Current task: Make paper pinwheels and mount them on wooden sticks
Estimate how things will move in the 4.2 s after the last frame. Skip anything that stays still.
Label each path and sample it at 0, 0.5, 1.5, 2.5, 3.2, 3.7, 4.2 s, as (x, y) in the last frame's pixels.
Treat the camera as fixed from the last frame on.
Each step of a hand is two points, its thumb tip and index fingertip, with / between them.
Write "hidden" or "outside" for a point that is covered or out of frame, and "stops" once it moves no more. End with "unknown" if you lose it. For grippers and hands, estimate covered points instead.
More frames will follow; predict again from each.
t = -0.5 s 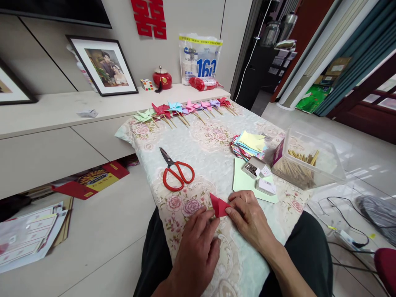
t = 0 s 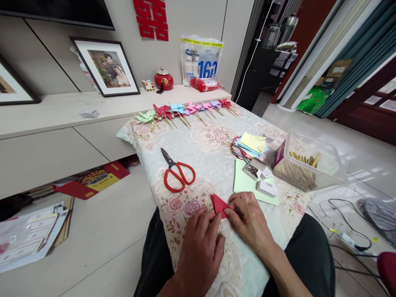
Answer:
left hand: (217, 233)/(224, 214) (219, 234)/(222, 217) (223, 236)/(222, 218) (218, 237)/(222, 219) (214, 236)/(221, 216) (212, 231)/(220, 210) (204, 222)/(206, 202)
right hand: (228, 207)/(232, 214) (227, 206)/(229, 211) (231, 235)/(220, 221) (233, 236)/(226, 220) (238, 231)/(231, 218) (237, 220)/(227, 208) (239, 210)/(227, 202)

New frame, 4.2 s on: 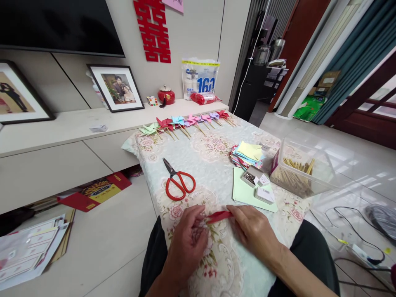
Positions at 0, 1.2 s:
red square paper: (219, 216) (198, 219)
left hand: (204, 229)/(206, 209) (203, 221)/(202, 220)
right hand: (237, 216)/(226, 208) (190, 182)/(187, 181)

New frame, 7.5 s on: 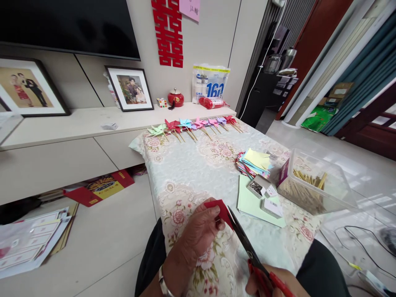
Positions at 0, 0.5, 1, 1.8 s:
red square paper: (222, 210) (221, 210) (223, 207) (241, 225)
left hand: (222, 208)/(216, 210) (221, 209)/(214, 210) (224, 207)/(219, 207) (226, 203)/(229, 200)

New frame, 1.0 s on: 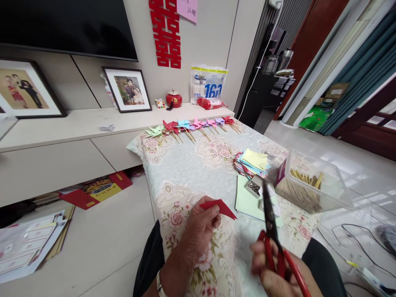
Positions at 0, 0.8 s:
red square paper: (222, 208) (239, 226)
left hand: (222, 208)/(217, 208) (224, 203)/(227, 201)

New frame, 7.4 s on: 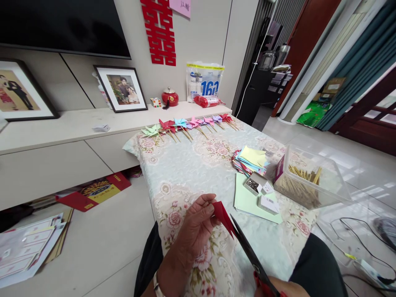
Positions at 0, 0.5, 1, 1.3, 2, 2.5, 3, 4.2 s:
red square paper: (223, 216) (225, 218) (222, 251) (223, 220) (226, 177) (226, 183) stops
red-handled scissors: hidden hidden (237, 211) (195, 182) (186, 177) stops
left hand: (215, 206)/(213, 198) (216, 207)/(214, 198) (227, 240)/(222, 232) (224, 261)/(222, 247) (220, 170)/(214, 171) (220, 176)/(216, 175) (216, 173)/(218, 174) (221, 181)/(217, 177)

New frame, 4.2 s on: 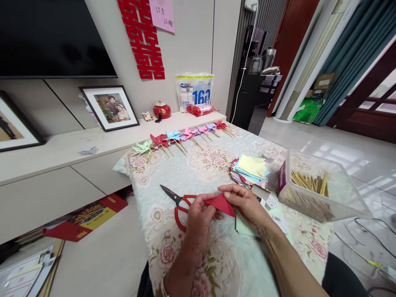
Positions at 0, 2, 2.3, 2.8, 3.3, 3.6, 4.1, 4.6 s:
red square paper: (221, 204) (219, 196) (223, 191) (225, 185) (226, 185) (227, 185) (215, 190) (211, 192)
left hand: (218, 203)/(214, 197) (209, 193)/(214, 192) (209, 193)/(215, 194) (220, 204)/(218, 201) (219, 206)/(217, 200) (218, 207)/(216, 199) (217, 198)/(213, 196) (213, 196)/(212, 194)
right hand: (224, 194)/(220, 190) (224, 197)/(223, 188) (228, 190)/(227, 182) (231, 187)/(231, 178) (233, 187)/(233, 175) (233, 185)/(234, 175) (223, 191)/(223, 183) (221, 195)/(220, 186)

